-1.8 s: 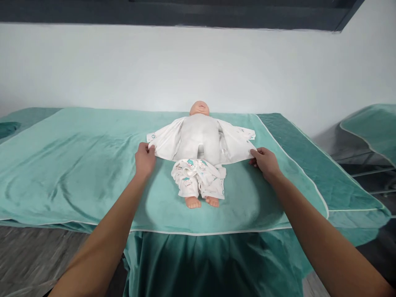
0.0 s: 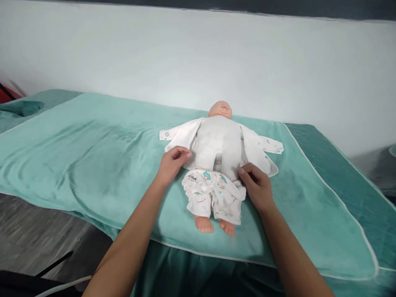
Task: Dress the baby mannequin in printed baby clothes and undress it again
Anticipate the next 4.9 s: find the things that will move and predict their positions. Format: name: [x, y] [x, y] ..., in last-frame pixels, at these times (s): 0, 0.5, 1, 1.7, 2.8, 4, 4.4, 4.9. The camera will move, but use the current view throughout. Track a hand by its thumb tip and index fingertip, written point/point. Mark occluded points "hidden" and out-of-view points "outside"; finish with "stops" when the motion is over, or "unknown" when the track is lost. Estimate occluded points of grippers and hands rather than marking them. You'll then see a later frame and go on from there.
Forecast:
printed baby pants: [214, 195] [215, 201] [217, 203] [219, 191] [214, 178] [217, 176] [220, 172] [218, 176]
left hand: [190, 154]/[188, 154] [196, 192]/[193, 189] [194, 194]/[197, 191] [217, 169]/[205, 173] [205, 140]/[198, 149] [205, 157]/[210, 146] [209, 143]/[210, 138] [200, 140]/[202, 138]
right hand: [239, 169]/[240, 177] [239, 197]/[242, 193] [239, 196]/[241, 196] [244, 170]/[239, 166] [239, 143]/[240, 148] [240, 152]/[245, 154] [242, 142]/[242, 142] [242, 142]/[242, 143]

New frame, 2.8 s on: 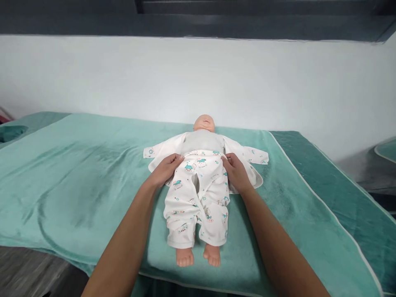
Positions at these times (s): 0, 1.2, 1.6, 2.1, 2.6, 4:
printed baby pants: [198, 196] [201, 193] [203, 189] [202, 193] [202, 194] [206, 186]
left hand: [186, 156]/[181, 165] [186, 174]/[193, 162] [189, 159]/[192, 154] [181, 157]/[183, 154] [186, 149]/[183, 152] [193, 134]/[199, 133]
right hand: [222, 157]/[224, 161] [222, 166]/[228, 168] [222, 156]/[224, 156] [225, 156]/[225, 156] [223, 150]/[222, 151] [215, 137]/[212, 136]

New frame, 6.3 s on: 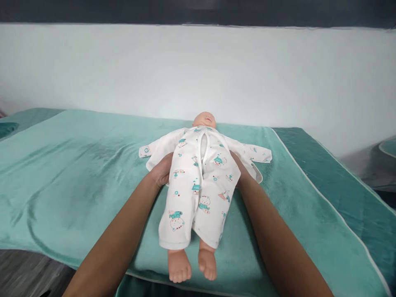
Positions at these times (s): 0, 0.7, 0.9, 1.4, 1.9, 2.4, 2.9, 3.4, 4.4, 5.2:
baby mannequin: [202, 158] [202, 159] [202, 160] [201, 160] [201, 159] [201, 160] [199, 169] stops
printed baby pants: [199, 186] [203, 192] [203, 192] [201, 188] [200, 190] [201, 189] [200, 189] [197, 196] [201, 193] [199, 201]
left hand: [189, 157]/[192, 156] [190, 155]/[189, 154] [189, 152]/[189, 151] [179, 144]/[180, 140] [197, 133]/[192, 134] [189, 131]/[189, 132] [168, 230]/[172, 222] [168, 252]/[171, 252] [207, 256]/[214, 250] [175, 182]/[173, 172]
right hand: [216, 154]/[213, 150] [220, 155]/[219, 155] [219, 155]/[219, 155] [226, 143]/[225, 142] [209, 132]/[214, 138] [213, 132]/[213, 132] [228, 222]/[225, 208] [192, 247]/[190, 250] [227, 271]/[224, 274] [236, 183]/[236, 178]

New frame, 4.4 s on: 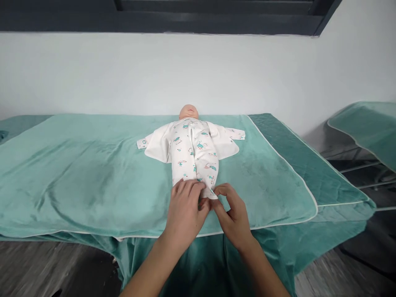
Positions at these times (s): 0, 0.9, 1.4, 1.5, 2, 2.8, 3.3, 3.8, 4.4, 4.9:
baby mannequin: [192, 146] [192, 146] [191, 138] stops
printed baby shirt: [191, 140] [191, 140] [191, 140] [191, 140] [191, 132] [189, 126] [190, 122] [188, 122] [191, 123] [193, 127]
printed baby pants: [194, 158] [194, 168] [193, 158] [192, 154] [194, 168] stops
left hand: [203, 196]/[207, 191] [175, 156]/[172, 151] [184, 133]/[181, 127] [184, 130]/[181, 124] [160, 132]/[155, 130] [163, 126]/[164, 126] [183, 117]/[185, 116] [179, 125]/[183, 136] [182, 109]/[186, 109] [183, 106]/[185, 106]
right hand: [216, 196]/[213, 197] [218, 149]/[219, 148] [204, 123]/[204, 123] [204, 122]/[205, 121] [224, 128]/[228, 127] [195, 126]/[196, 125] [194, 135]/[196, 131] [195, 135]/[199, 138] [194, 127]/[198, 137] [202, 110]/[203, 113]

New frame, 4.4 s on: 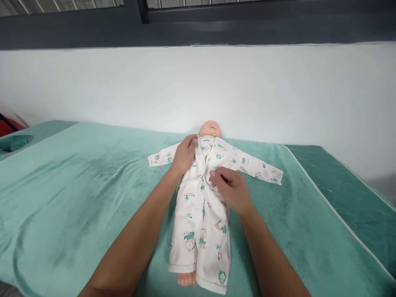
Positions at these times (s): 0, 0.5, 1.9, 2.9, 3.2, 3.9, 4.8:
left hand: [198, 139]/[203, 138] [200, 133]/[203, 132] [206, 133]/[207, 134] [208, 136]/[208, 131] [207, 135]/[206, 131] [207, 137]/[206, 134] [203, 136]/[204, 136]
right hand: [211, 171]/[215, 186] [226, 144]/[226, 148] [213, 135]/[211, 136] [208, 139]/[206, 141] [208, 140]/[207, 141] [211, 138]/[207, 140] [217, 143]/[213, 141]

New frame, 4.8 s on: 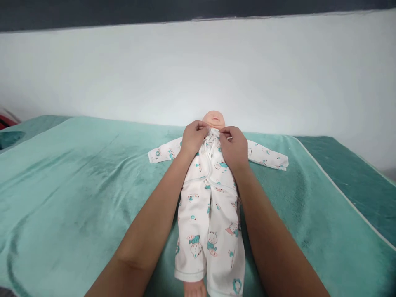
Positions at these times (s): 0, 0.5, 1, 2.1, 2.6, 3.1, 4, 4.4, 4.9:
left hand: [207, 128]/[208, 128] [207, 136]/[208, 141] [212, 137]/[209, 139] [215, 143]/[213, 135] [212, 143]/[211, 134] [208, 145]/[209, 139] [209, 158]/[207, 157] [219, 151]/[211, 153] [217, 150]/[213, 153]
right hand: [223, 135]/[219, 133] [212, 145]/[216, 145] [220, 139]/[218, 140] [211, 148]/[214, 142] [208, 148]/[213, 139] [205, 150]/[215, 142] [223, 152]/[226, 159] [223, 149]/[222, 153] [215, 154]/[218, 152]

